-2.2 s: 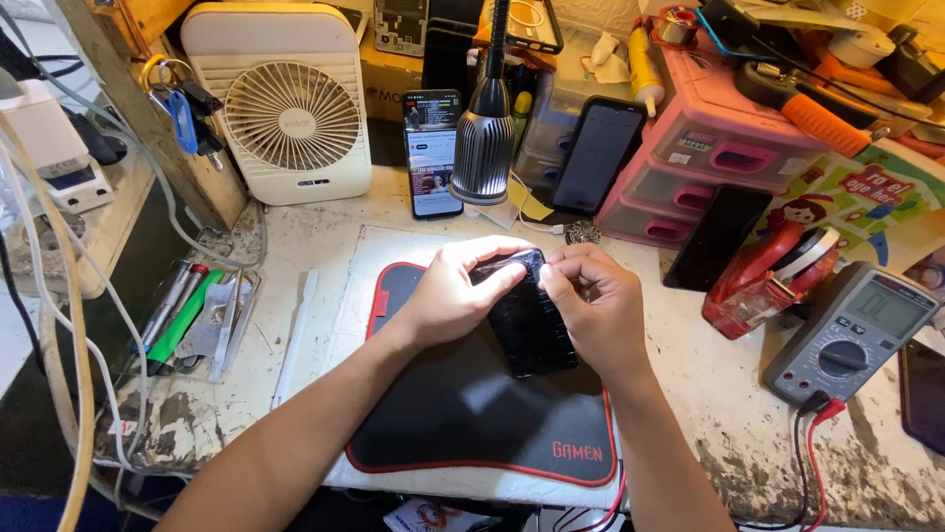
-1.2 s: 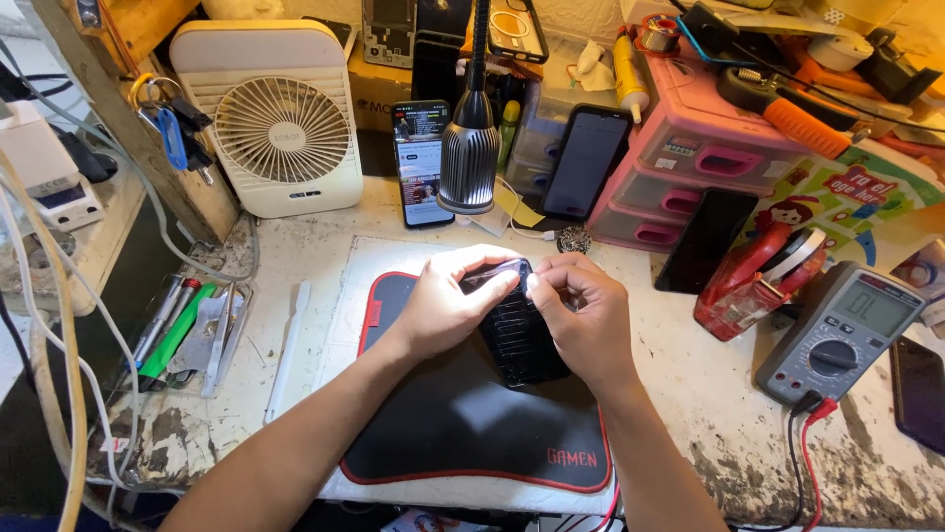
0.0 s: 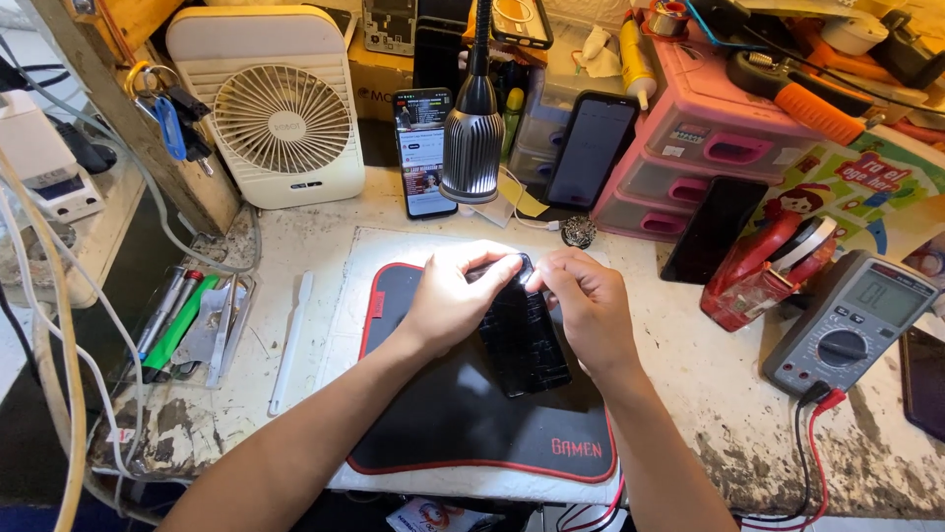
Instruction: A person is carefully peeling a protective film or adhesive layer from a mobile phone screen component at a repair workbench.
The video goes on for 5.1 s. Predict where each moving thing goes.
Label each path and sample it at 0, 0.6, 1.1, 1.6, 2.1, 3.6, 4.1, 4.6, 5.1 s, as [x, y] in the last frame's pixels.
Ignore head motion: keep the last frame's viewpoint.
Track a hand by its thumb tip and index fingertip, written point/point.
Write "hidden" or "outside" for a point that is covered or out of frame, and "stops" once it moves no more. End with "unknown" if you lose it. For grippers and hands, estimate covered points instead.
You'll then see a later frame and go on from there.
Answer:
black smartphone with cracked screen: [520, 327] [519, 329] [516, 328] [519, 326] [521, 329] [518, 321] [515, 325] [498, 306] [500, 306]
left hand: [515, 262]/[525, 257] [515, 264]/[525, 262] [512, 262]/[521, 259] [513, 260]/[523, 253] [519, 264]/[529, 257] [506, 253]/[518, 252] [512, 257]/[519, 254] [493, 239]/[495, 232] [495, 239]/[498, 230]
right hand: [542, 268]/[526, 292] [538, 275]/[526, 292] [531, 279]/[527, 294] [533, 272]/[530, 291] [543, 263]/[535, 278] [535, 279]/[533, 292] [533, 285]/[529, 295] [517, 305]/[533, 268] [509, 292]/[515, 252]

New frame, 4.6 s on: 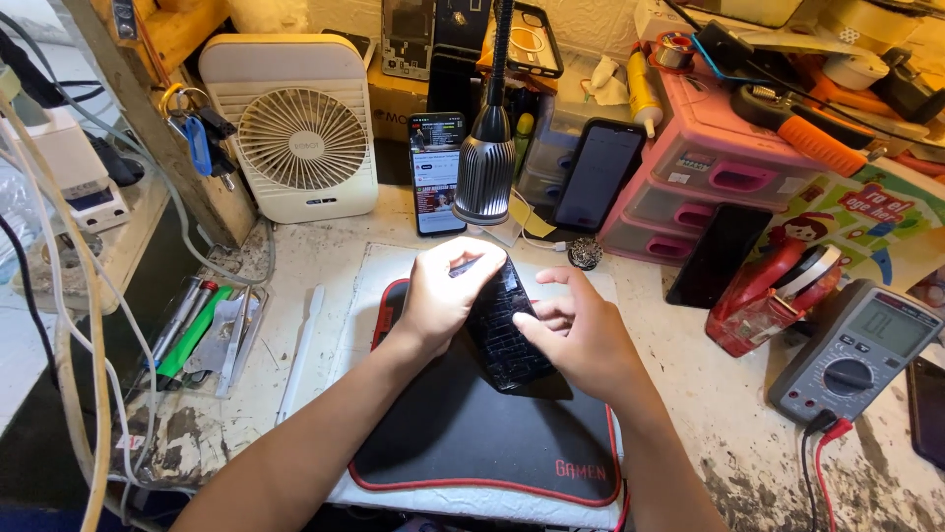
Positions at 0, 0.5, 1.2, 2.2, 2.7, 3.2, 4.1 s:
left hand: [503, 258]/[505, 251] [504, 258]/[508, 249] [523, 273]/[526, 269] [515, 268]/[519, 261] stops
right hand: [525, 322]/[541, 287] [517, 310]/[524, 271] [535, 293]/[529, 298] [539, 291]/[532, 305] [537, 291]/[531, 302] [534, 292]/[532, 305] [530, 307]/[525, 311]

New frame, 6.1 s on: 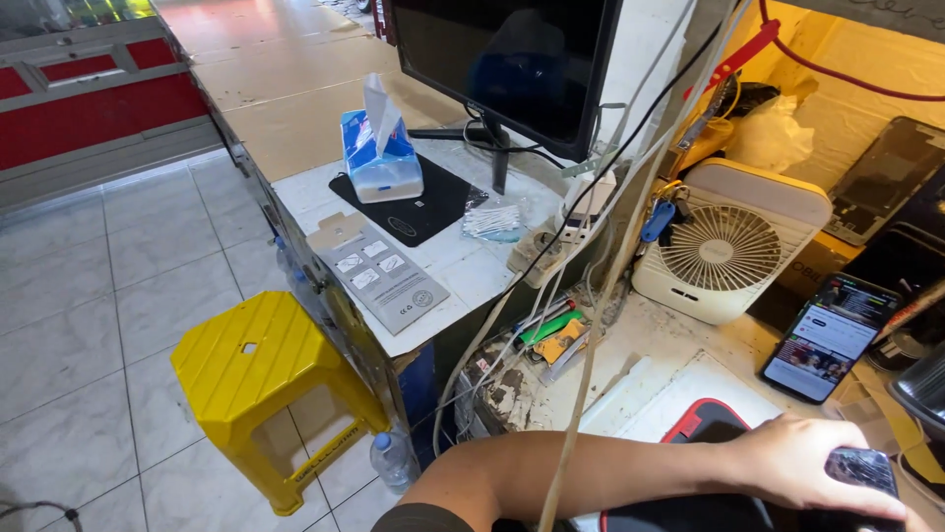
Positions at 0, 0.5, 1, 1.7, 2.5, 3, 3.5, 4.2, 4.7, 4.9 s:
black smartphone with cracked screen: [862, 485] [856, 485] [878, 513] [843, 507] [862, 494] [873, 493] [830, 479] [838, 478] [828, 472] [832, 472]
left hand: [896, 508]/[858, 487] [888, 484]/[870, 476] [894, 514]/[890, 486] [874, 462]/[856, 456] [865, 470]/[870, 463] [890, 471]/[901, 465] [898, 462]/[871, 458] [907, 486]/[885, 454] [904, 461]/[878, 437] [906, 463]/[884, 443]

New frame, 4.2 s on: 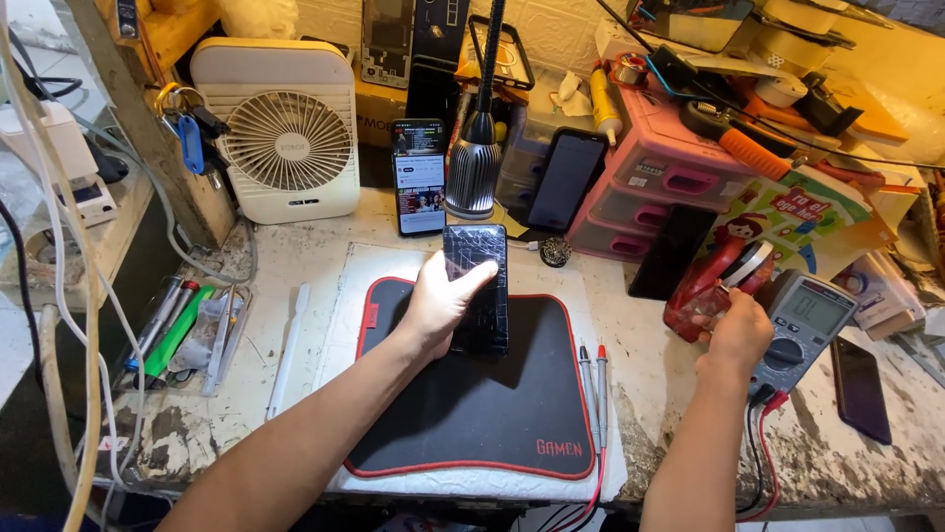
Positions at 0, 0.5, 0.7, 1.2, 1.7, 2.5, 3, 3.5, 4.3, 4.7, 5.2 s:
black smartphone with cracked screen: [477, 290] [471, 290] [472, 288] [479, 285] [473, 288] [505, 308] [507, 313] [506, 313] stops
left hand: [506, 267]/[490, 252] [498, 252]/[482, 242] [499, 253]/[486, 245] [500, 254]/[492, 238] [497, 252]/[484, 236] [517, 285]/[504, 276] [518, 292]/[509, 276] [519, 291]/[508, 281] stops
right hand: [734, 294]/[724, 295] [736, 292]/[723, 295] [737, 291]/[722, 293] [733, 288]/[723, 292] [732, 288]/[719, 292] [547, 288]/[526, 295] [533, 294]/[532, 311] [550, 284]/[537, 305] [674, 265]/[649, 257] [742, 303]/[743, 297] [732, 291]/[726, 289]

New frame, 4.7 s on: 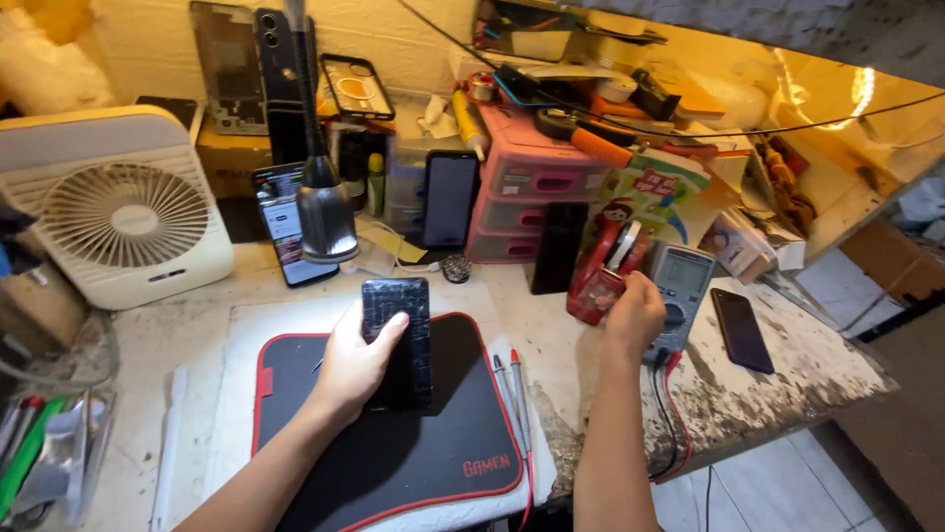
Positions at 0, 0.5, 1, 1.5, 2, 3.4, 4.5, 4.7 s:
black smartphone with cracked screen: [397, 344] [401, 346] [404, 347] [401, 341] [395, 335] [366, 312] stops
left hand: [407, 314]/[402, 312] [413, 310]/[409, 313] [416, 310]/[411, 314] [411, 306]/[407, 306] [400, 301]/[399, 296] [368, 285]/[353, 269] stops
right hand: [629, 280]/[630, 275] [618, 272]/[613, 271] [606, 294]/[600, 296] [608, 311]/[609, 311] [595, 289]/[595, 289] [392, 311]/[389, 320] stops

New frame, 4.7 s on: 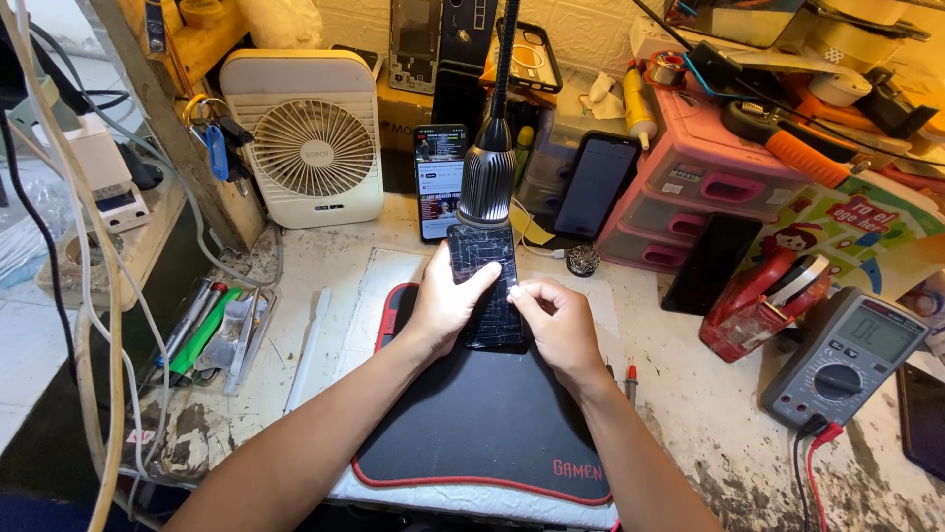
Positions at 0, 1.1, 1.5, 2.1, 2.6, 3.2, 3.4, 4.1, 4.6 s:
left hand: [499, 262]/[483, 245] [502, 264]/[486, 245] [502, 265]/[486, 244] [502, 267]/[487, 245] [513, 277]/[481, 243] [511, 273]/[477, 244] [509, 272]/[476, 245] stops

